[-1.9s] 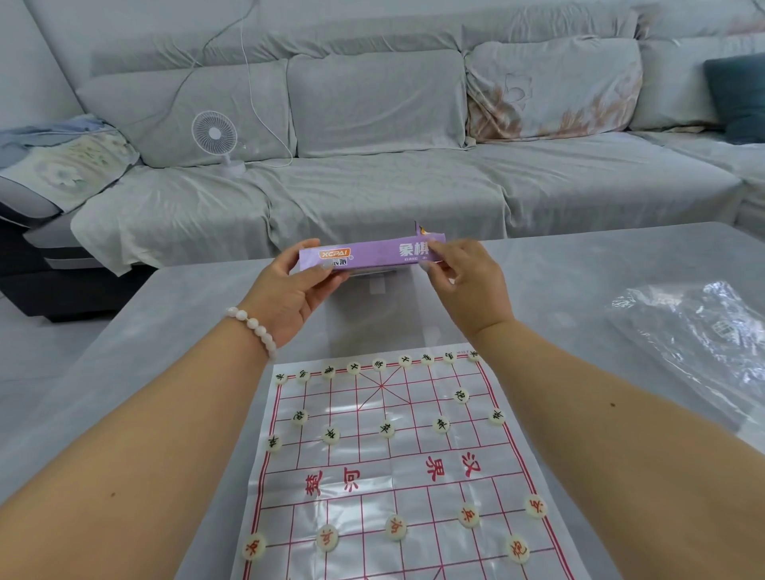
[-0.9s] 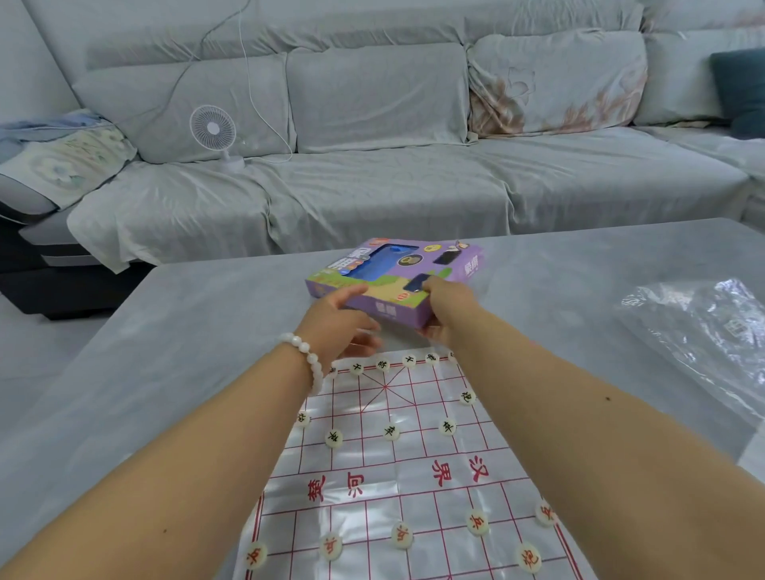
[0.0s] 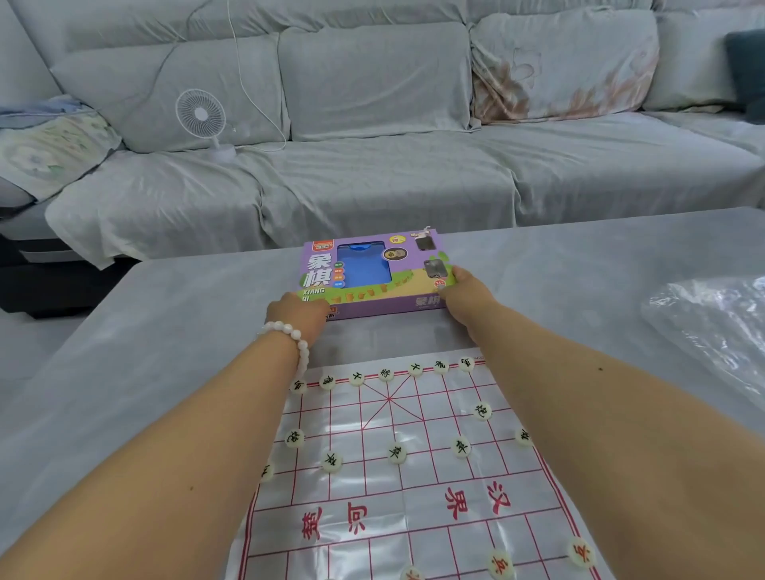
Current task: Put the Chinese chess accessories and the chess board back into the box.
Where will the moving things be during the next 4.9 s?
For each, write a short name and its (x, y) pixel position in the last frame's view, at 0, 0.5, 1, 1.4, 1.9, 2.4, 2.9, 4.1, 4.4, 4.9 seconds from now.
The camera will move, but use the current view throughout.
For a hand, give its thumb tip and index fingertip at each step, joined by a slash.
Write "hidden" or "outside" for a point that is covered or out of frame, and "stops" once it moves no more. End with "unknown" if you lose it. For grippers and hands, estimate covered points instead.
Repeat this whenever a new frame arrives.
clear plastic bag: (720, 329) (720, 329) outside outside (677, 400) (665, 395) (652, 376) (673, 363) (679, 394) (651, 356)
left hand: (320, 302)/(316, 314) (413, 272)/(400, 258) (629, 344)/(640, 352) (668, 340)/(642, 353) (657, 354)/(665, 342) (621, 358)/(624, 363) (590, 357)/(589, 327) (669, 369)/(661, 305) (692, 408)/(654, 344) (685, 368)/(693, 367)
right hand: (445, 285)/(444, 270) (494, 276)/(505, 262) (740, 370)/(752, 353) outside/(763, 344) (752, 332)/(756, 346) outside/(761, 322) outside (738, 391)/(724, 308) (726, 383)/(718, 359) (700, 348)/(712, 306)

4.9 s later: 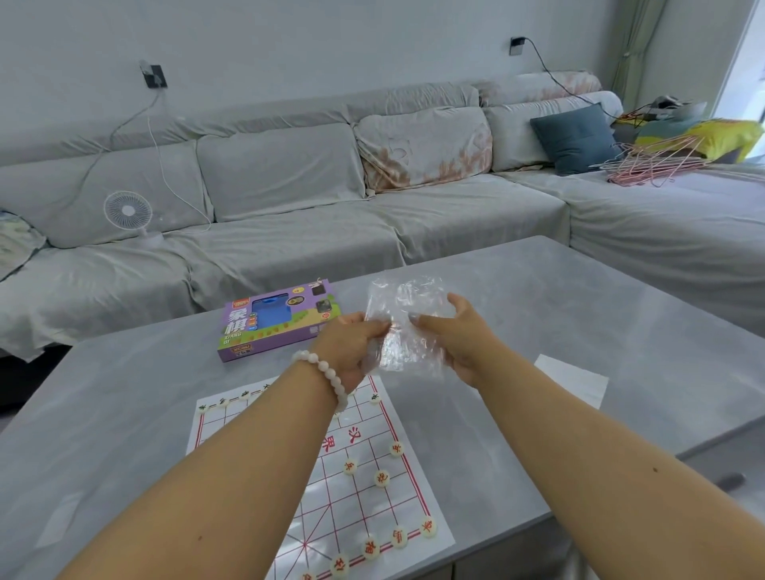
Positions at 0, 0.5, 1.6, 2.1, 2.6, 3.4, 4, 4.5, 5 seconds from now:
clear plastic bag: (406, 328) (395, 324) (402, 329) (406, 333) (426, 342) (440, 344) (427, 362) (413, 369) hidden
white paper sheet: (574, 383) (574, 383) (574, 383) (574, 383) (574, 383) (574, 383) (523, 371) (411, 355) (395, 372)
left hand: (393, 324)/(396, 323) (376, 329)/(360, 287) (396, 330)/(398, 333) (383, 333)/(386, 312) (426, 357)/(421, 321) (428, 333)/(426, 341) (418, 350)/(411, 354) (395, 344)/(405, 357) (380, 349)/(384, 352)
right hand: (403, 315)/(440, 298) (427, 314)/(429, 308) (398, 321)/(425, 300) (414, 332)/(420, 286) (429, 347)/(422, 317) (475, 328)/(484, 332) (513, 369)/(522, 377) (419, 345)/(414, 345) (401, 363)/(396, 332)

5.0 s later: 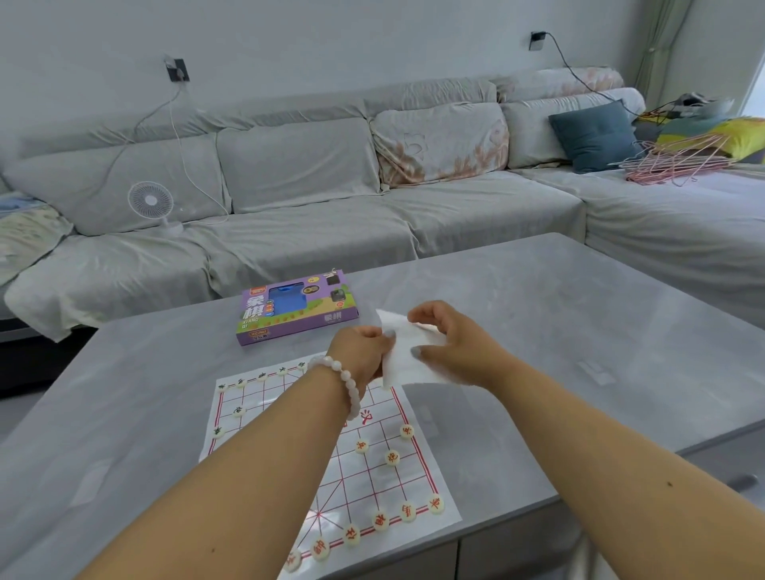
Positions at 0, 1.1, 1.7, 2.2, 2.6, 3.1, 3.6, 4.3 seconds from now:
white paper sheet: (409, 352) (237, 378) outside outside outside outside outside hidden
left hand: (393, 334)/(397, 337) (237, 364)/(240, 367) outside outside outside outside outside outside
right hand: (414, 348)/(410, 318) (285, 352)/(307, 331) (12, 517)/(40, 480) outside outside outside outside outside

